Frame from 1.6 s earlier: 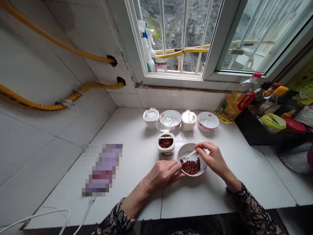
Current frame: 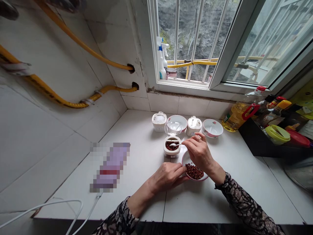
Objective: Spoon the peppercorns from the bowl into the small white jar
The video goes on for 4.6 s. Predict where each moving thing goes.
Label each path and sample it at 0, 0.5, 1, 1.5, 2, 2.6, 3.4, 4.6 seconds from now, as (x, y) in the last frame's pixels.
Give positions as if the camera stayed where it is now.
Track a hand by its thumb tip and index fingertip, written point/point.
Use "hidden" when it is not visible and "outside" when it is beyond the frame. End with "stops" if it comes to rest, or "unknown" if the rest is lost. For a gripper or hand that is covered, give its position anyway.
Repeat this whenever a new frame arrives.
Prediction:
small white plastic spoon: (178, 144) (190, 145) (193, 161) (195, 159) (190, 143) (197, 152) (194, 158) (197, 152)
right hand: (188, 144)/(180, 146) (202, 143)/(197, 145) (200, 155)/(195, 158) (204, 152)/(200, 154) (201, 140)/(198, 141) (206, 146)/(203, 149) (203, 151)/(200, 152) (206, 147)/(202, 148)

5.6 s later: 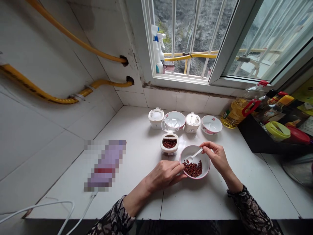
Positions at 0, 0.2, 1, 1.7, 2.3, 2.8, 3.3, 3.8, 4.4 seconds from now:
small white plastic spoon: (195, 155) (192, 148) (193, 149) (191, 160) (194, 156) (184, 138) (193, 148) (190, 158) (193, 153)
right hand: (202, 146)/(200, 148) (201, 141)/(198, 143) (203, 143)/(198, 144) (198, 151)/(194, 153) (202, 147)/(199, 149) (194, 137)/(192, 136) (203, 142)/(198, 144) (197, 150)/(193, 152) (202, 144)/(199, 146)

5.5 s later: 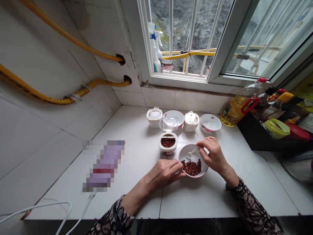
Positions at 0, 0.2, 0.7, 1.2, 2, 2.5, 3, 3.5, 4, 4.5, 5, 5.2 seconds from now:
small white plastic spoon: (193, 151) (188, 159) (193, 155) (193, 155) (180, 140) (196, 146) (192, 162) (197, 151) (194, 152) (194, 153) (192, 151) (192, 151)
right hand: (200, 146)/(196, 148) (194, 150)/(190, 153) (200, 148)/(196, 149) (200, 147)/(196, 149) (191, 139)/(187, 140) (202, 137)/(197, 138) (197, 151)/(192, 155) (202, 145)/(197, 146) (203, 143)/(198, 144) (201, 145)/(196, 146) (198, 146)/(193, 146) (200, 144)/(195, 144)

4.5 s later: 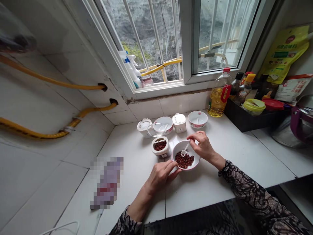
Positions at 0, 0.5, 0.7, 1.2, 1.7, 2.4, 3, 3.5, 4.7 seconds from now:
small white plastic spoon: (186, 148) (184, 148) (184, 147) (184, 146) (171, 137) (187, 145) (184, 146) (182, 149) (174, 139)
right hand: (190, 139)/(186, 141) (189, 141)/(183, 143) (190, 139)/(185, 141) (190, 138)/(188, 139) (179, 133)/(177, 134) (189, 139)/(187, 141) (190, 138)/(186, 140) (187, 140)/(183, 142) (183, 135)/(178, 137)

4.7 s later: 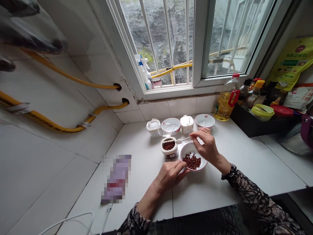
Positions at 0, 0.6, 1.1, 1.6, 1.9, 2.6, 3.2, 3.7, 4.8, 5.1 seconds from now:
small white plastic spoon: (183, 140) (190, 150) (191, 149) (178, 140) (184, 141) (191, 150) (190, 151) (190, 149) (195, 149) (189, 152)
right hand: (192, 137)/(188, 138) (196, 142)/(192, 144) (197, 140)/(194, 142) (188, 139)/(184, 140) (193, 138)/(188, 139) (196, 142)/(193, 144) (194, 144)/(191, 147) (197, 141)/(194, 142) (198, 142)/(194, 144) (196, 143)/(192, 146)

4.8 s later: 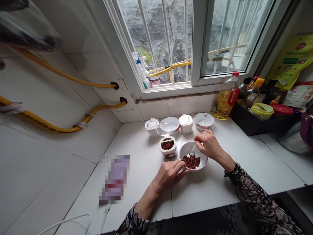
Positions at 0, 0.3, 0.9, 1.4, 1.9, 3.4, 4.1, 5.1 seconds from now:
small white plastic spoon: (194, 148) (189, 152) (190, 147) (174, 141) (192, 145) (173, 139) (193, 150) (190, 149)
right hand: (197, 141)/(193, 144) (195, 142)/(191, 145) (196, 139)/(194, 140) (184, 140)/(179, 142) (197, 140)/(193, 142) (182, 137)/(178, 139) (196, 143)/(193, 145) (195, 142)/(191, 144)

